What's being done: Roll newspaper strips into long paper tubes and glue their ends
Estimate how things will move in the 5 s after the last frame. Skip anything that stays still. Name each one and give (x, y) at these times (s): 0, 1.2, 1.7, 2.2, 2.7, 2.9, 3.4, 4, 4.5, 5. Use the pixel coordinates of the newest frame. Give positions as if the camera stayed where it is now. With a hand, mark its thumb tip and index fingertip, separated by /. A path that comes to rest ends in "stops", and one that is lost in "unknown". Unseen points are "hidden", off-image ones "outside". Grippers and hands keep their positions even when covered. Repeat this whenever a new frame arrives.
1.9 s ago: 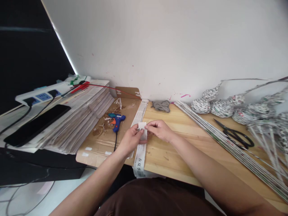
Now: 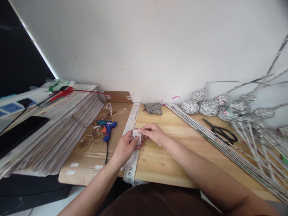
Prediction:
newspaper strip with black printed characters: (135, 154) (137, 157) (140, 157) (139, 158) (137, 158) (137, 157) (139, 155) (142, 157) (140, 158) (140, 159)
crumpled grey cloth: (153, 109) (153, 109) (153, 109) (152, 111) (150, 111) (150, 111) (158, 114) stops
left hand: (141, 137)/(140, 131) (143, 138)/(141, 132) (146, 140)/(143, 132) (145, 141)/(143, 135) (142, 141)/(143, 139) (143, 141)/(143, 140) (146, 136)/(142, 128) (149, 137)/(144, 126) stops
right hand: (138, 131)/(138, 134) (153, 125)/(152, 117) (167, 119)/(165, 116) (153, 114)/(154, 105) (151, 114)/(144, 105) (152, 113)/(149, 107) (152, 121)/(151, 121) (149, 135)/(148, 141) stops

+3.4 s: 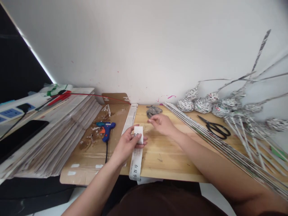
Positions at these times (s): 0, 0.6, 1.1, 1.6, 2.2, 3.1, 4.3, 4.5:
newspaper strip with black printed characters: (137, 152) (139, 153) (138, 155) (138, 156) (139, 156) (143, 155) stops
left hand: (143, 133)/(140, 126) (146, 134)/(141, 124) (145, 134)/(141, 125) (146, 136)/(141, 124) (147, 138)/(143, 127) (152, 139)/(149, 136) (151, 139)/(152, 141) (151, 139)/(152, 140)
right hand: (148, 119)/(148, 120) (145, 132)/(145, 138) (145, 131)/(145, 137) (145, 131)/(146, 137) (144, 132)/(145, 136) (143, 135)/(147, 136) (143, 134)/(148, 136) (143, 135)/(145, 135)

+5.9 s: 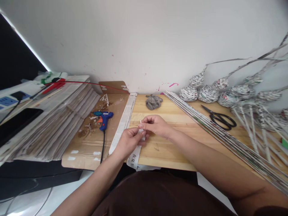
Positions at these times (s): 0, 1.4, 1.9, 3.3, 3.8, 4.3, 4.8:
newspaper strip with black printed characters: (136, 149) (137, 150) (135, 151) (138, 152) (137, 152) (138, 151) (142, 142)
left hand: (147, 132)/(149, 133) (150, 135)/(149, 135) (149, 136)/(148, 134) (150, 137)/(148, 134) (149, 137)/(149, 137) (151, 142)/(149, 136) (149, 138)/(148, 138)
right hand: (139, 127)/(142, 127) (139, 131)/(143, 129) (138, 130)/(144, 129) (140, 131)/(143, 130) stops

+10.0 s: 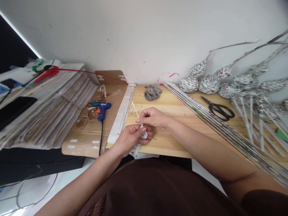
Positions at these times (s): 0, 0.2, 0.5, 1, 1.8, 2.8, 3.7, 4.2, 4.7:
left hand: (149, 128)/(152, 130) (149, 127)/(151, 130) (148, 127)/(149, 126) (148, 129)/(148, 128) (148, 130)/(148, 130) (149, 132)/(148, 133) (149, 132)/(148, 134) stops
right hand: (136, 123)/(142, 122) (137, 123)/(140, 124) (137, 122)/(141, 123) (137, 123)/(141, 123) (137, 125)/(143, 122) (137, 123)/(143, 123) (138, 122)/(141, 123) (137, 117)/(144, 118) (137, 115)/(142, 118)

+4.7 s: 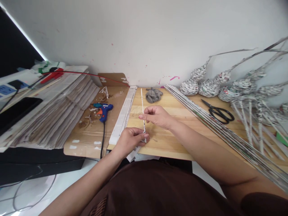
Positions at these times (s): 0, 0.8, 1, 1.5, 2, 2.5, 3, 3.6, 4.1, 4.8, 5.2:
newspaper strip with black printed characters: (144, 133) (145, 134) (145, 134) (130, 121) (132, 120) (133, 119) (129, 126) (128, 122) (138, 121) (143, 118) (143, 120)
left hand: (150, 135)/(150, 138) (150, 135)/(150, 139) (150, 135)/(150, 139) (133, 118)/(134, 119) (132, 114)/(133, 115) (134, 116)/(134, 117) (132, 121)/(134, 124) (131, 120)/(134, 120) (140, 117)/(142, 118) (143, 116)/(144, 116) (143, 116)/(143, 117)
right hand: (139, 117)/(144, 119) (140, 117)/(142, 121) (140, 116)/(144, 120) (134, 127)/(136, 126) (137, 119)/(138, 121) (136, 123)/(138, 126) (151, 102)/(154, 92) (150, 103)/(152, 101) (139, 121)/(140, 122) (143, 118)/(144, 120) (143, 119)/(144, 119)

